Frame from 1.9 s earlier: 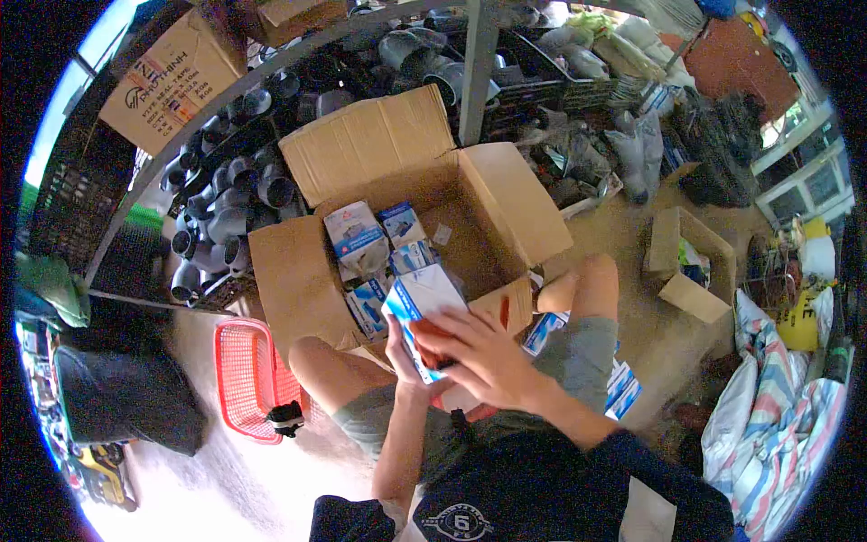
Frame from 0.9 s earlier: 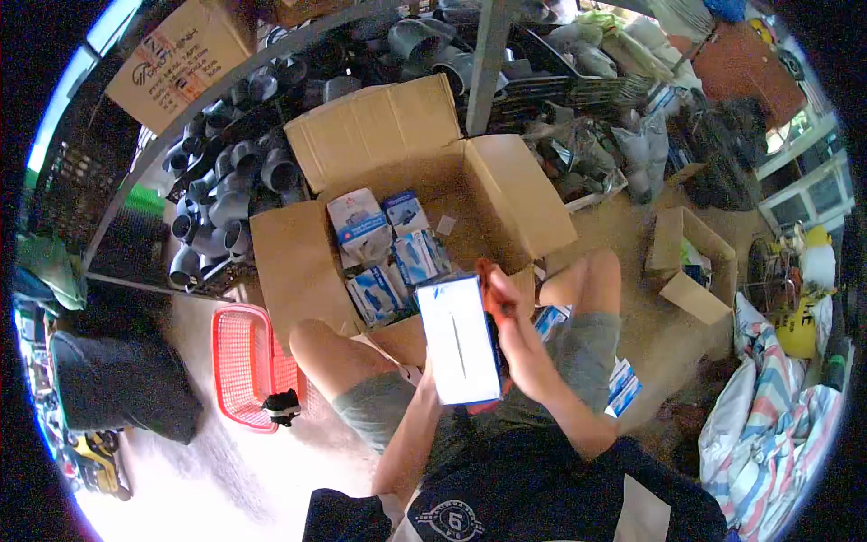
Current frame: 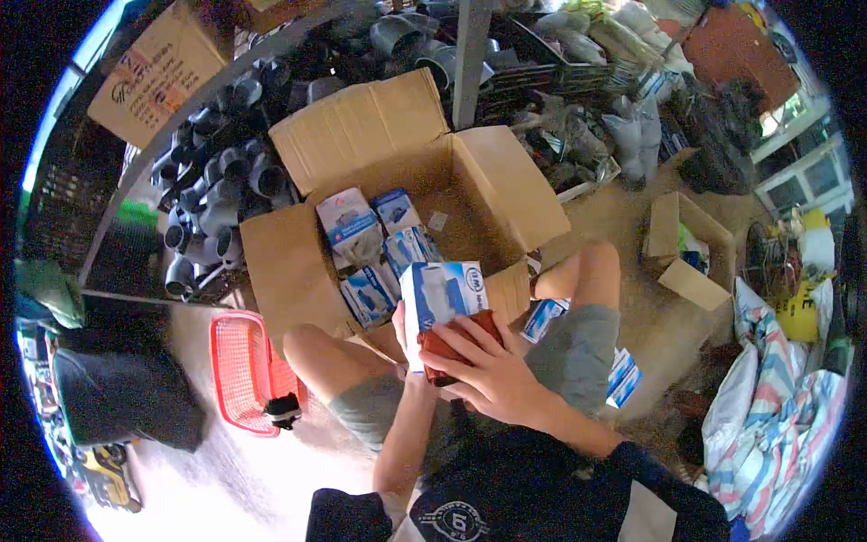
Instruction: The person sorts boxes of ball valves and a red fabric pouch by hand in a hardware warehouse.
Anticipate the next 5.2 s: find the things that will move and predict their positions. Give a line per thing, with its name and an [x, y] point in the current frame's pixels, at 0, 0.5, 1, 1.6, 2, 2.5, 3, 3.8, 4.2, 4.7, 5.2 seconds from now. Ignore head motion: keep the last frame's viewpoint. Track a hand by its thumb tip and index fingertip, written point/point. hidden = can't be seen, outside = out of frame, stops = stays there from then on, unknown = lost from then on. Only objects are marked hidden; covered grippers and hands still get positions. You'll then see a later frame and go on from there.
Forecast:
blue and white ball valve box: [446, 312] [433, 313] [408, 303] [442, 292] [465, 295] [536, 292] [473, 353] [463, 321] [453, 324] [460, 283] [463, 290]
red fabric cloth pouch: [458, 346] [446, 360] [454, 316] [480, 308] [529, 289] [586, 237] [508, 273] [486, 357] [477, 341] [511, 307] [518, 331]
left hand: [398, 305]/[435, 284] [393, 321]/[428, 293] [383, 322]/[426, 295] [398, 327]/[431, 290] [457, 311]/[475, 273] [453, 355]/[462, 302] [417, 353]/[453, 324] [401, 341]/[451, 307] [412, 337]/[446, 309] [433, 300]/[455, 271] [430, 310]/[465, 277]
right hand: [448, 391]/[426, 357] [427, 409]/[400, 377] [449, 370]/[420, 341] [471, 369]/[454, 337] [514, 342]/[532, 267] [577, 294]/[562, 230] [509, 307]/[505, 248] [490, 414]/[473, 351] [485, 378]/[464, 328] [506, 343]/[499, 304] [521, 365]/[515, 327]

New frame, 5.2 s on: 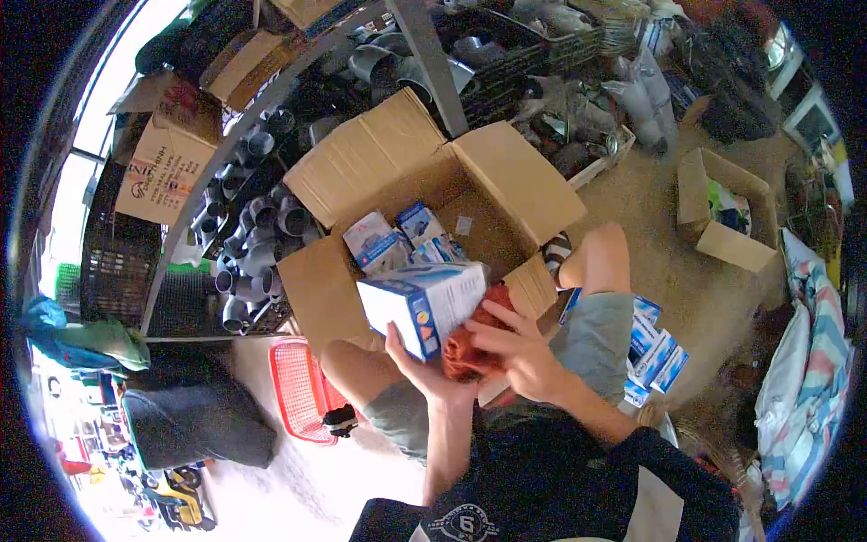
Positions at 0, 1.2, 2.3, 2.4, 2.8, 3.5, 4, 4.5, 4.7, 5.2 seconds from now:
blue and white ball valve box: [423, 306] [444, 348] [414, 362] [461, 361] [603, 352] [658, 280] [643, 291] stops
red fabric cloth pouch: [477, 339] [476, 345] [518, 376] [548, 406] [661, 409] [664, 312] [656, 312] [654, 263] [531, 297] [441, 343]
left hand: [392, 328]/[427, 294] [397, 357]/[431, 326] [356, 356]/[368, 329] [399, 337]/[412, 307] [583, 307]/[585, 287] [472, 341]/[469, 339] [481, 352]/[470, 351] [542, 337]/[540, 315] [513, 292]/[516, 270] [424, 335]/[417, 322]
right hand: [486, 370]/[471, 336] [470, 393]/[447, 349] [519, 363]/[510, 361] [532, 405]/[530, 345] [661, 369]/[637, 341] [660, 298]/[675, 284] [645, 297]/[654, 280] [665, 260]/[655, 236] [537, 289]/[524, 265] [455, 319]/[452, 310]

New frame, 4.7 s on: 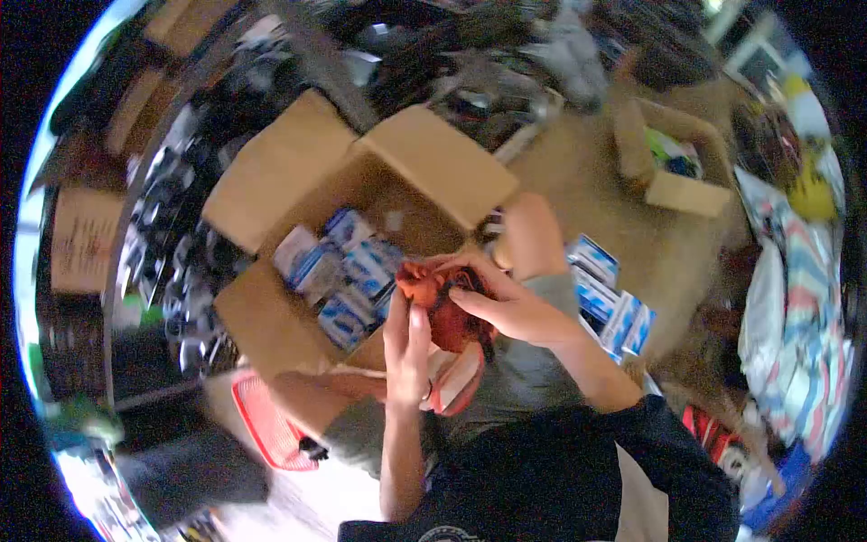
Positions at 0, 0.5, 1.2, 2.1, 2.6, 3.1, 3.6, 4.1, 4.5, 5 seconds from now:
red fabric cloth pouch: [447, 305] [376, 360] [374, 331] [378, 330] [377, 333] [382, 338] [380, 329] [403, 323] [403, 321] [405, 304]
left hand: [423, 304]/[426, 275] [353, 356]/[346, 343] [336, 354]/[334, 353] [327, 338]/[335, 333] [365, 327]/[374, 321] [365, 331]/[374, 328] [365, 326]/[370, 320] [378, 335]/[377, 329] [372, 327]/[371, 324] [374, 330]/[377, 320]
right hand: [450, 296]/[434, 268] [384, 332]/[382, 322] [400, 279]/[392, 280] [396, 289]/[397, 277] [387, 351]/[380, 308] [395, 335]/[392, 312] [404, 329]/[394, 305] [417, 279]/[413, 282] [412, 311]/[416, 300] [359, 300]/[371, 284]

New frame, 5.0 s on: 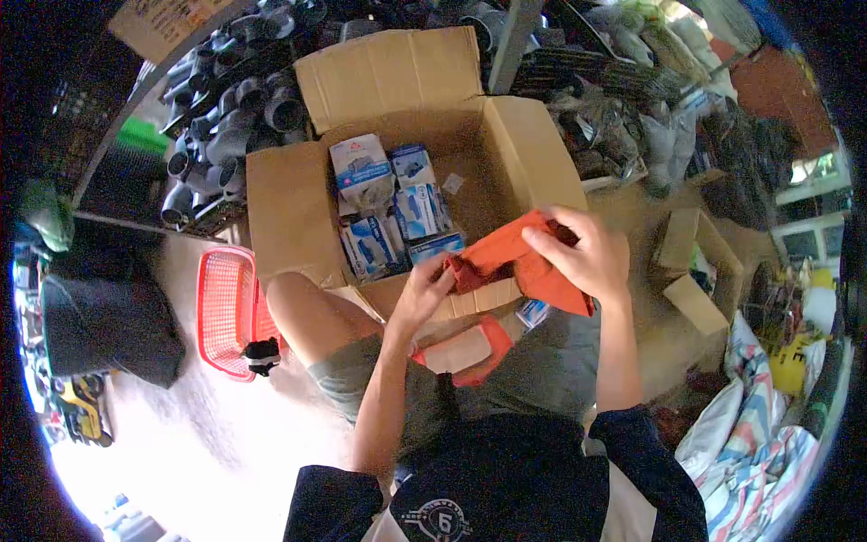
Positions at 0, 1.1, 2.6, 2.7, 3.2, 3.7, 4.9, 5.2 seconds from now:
red fabric cloth pouch: [526, 260] [460, 262] [494, 293] [495, 285] [482, 272] [482, 273] [493, 254] [512, 265]
left hand: [452, 269]/[456, 262] [403, 258]/[409, 255] [484, 289]/[473, 269] [471, 282]/[463, 274] [453, 269]/[455, 260] [452, 274]/[448, 264] [428, 258]/[421, 265] [399, 274]/[406, 263]
right hand: [530, 231]/[533, 224] [507, 227]/[506, 222] [489, 265]/[492, 260] [505, 258]/[508, 250] [511, 268]/[510, 255] [508, 264]/[512, 255] [558, 230]/[571, 229] [575, 249]/[579, 241]

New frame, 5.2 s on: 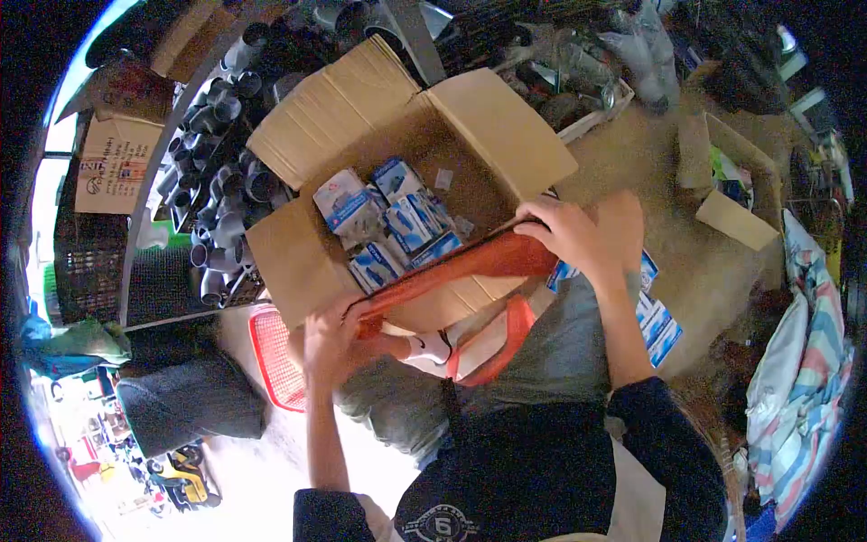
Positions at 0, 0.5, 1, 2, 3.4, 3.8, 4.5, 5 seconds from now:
red fabric cloth pouch: [454, 271] [425, 331] [433, 335] [372, 402] [304, 339] [322, 312] [341, 340] [354, 342]
left hand: [357, 311]/[360, 300] [296, 402]/[280, 399] [279, 382]/[280, 376] [238, 435]/[237, 443] [294, 356]/[269, 348] [245, 342]/[226, 340] [284, 400]/[270, 391] [296, 403]/[281, 386]
right hand: [521, 229]/[527, 217] [587, 232]/[591, 219] [614, 254]/[618, 239] [731, 243]/[730, 229] [374, 333]/[394, 297] [409, 293]/[412, 280] [396, 342]/[403, 328] [410, 320]/[410, 310]

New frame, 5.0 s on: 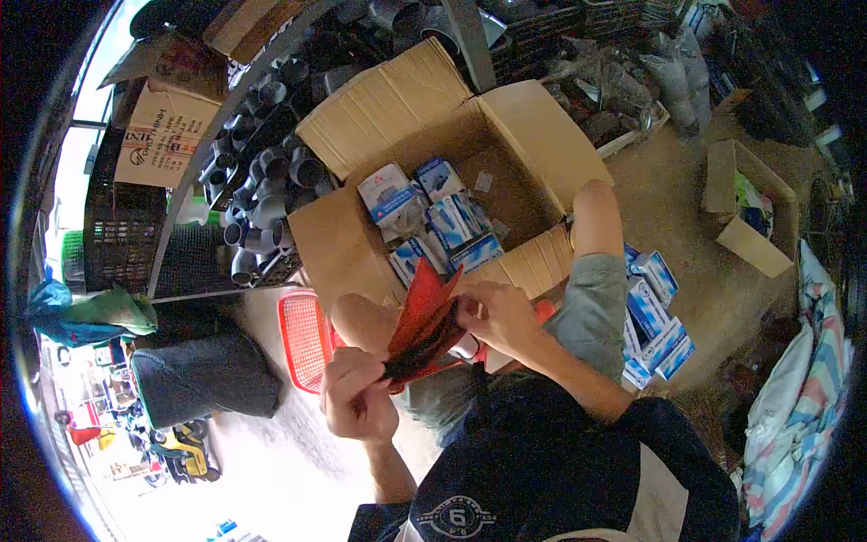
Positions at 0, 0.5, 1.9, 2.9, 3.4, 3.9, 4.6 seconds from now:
red fabric cloth pouch: [424, 329] [416, 324] [457, 317] [479, 305] [495, 318] [488, 310] [486, 297]
left hand: [387, 381]/[367, 366] [326, 346]/[324, 342] [361, 350]/[361, 343] [428, 325]/[409, 290] [438, 321]/[442, 307] [441, 327]/[437, 311] [441, 317]/[427, 296]
right hand: [465, 314]/[466, 304] [503, 313]/[516, 308] [560, 294]/[568, 277] [536, 281]/[524, 262] [531, 276]/[526, 275] [535, 312]/[527, 275] [543, 298]/[540, 267]

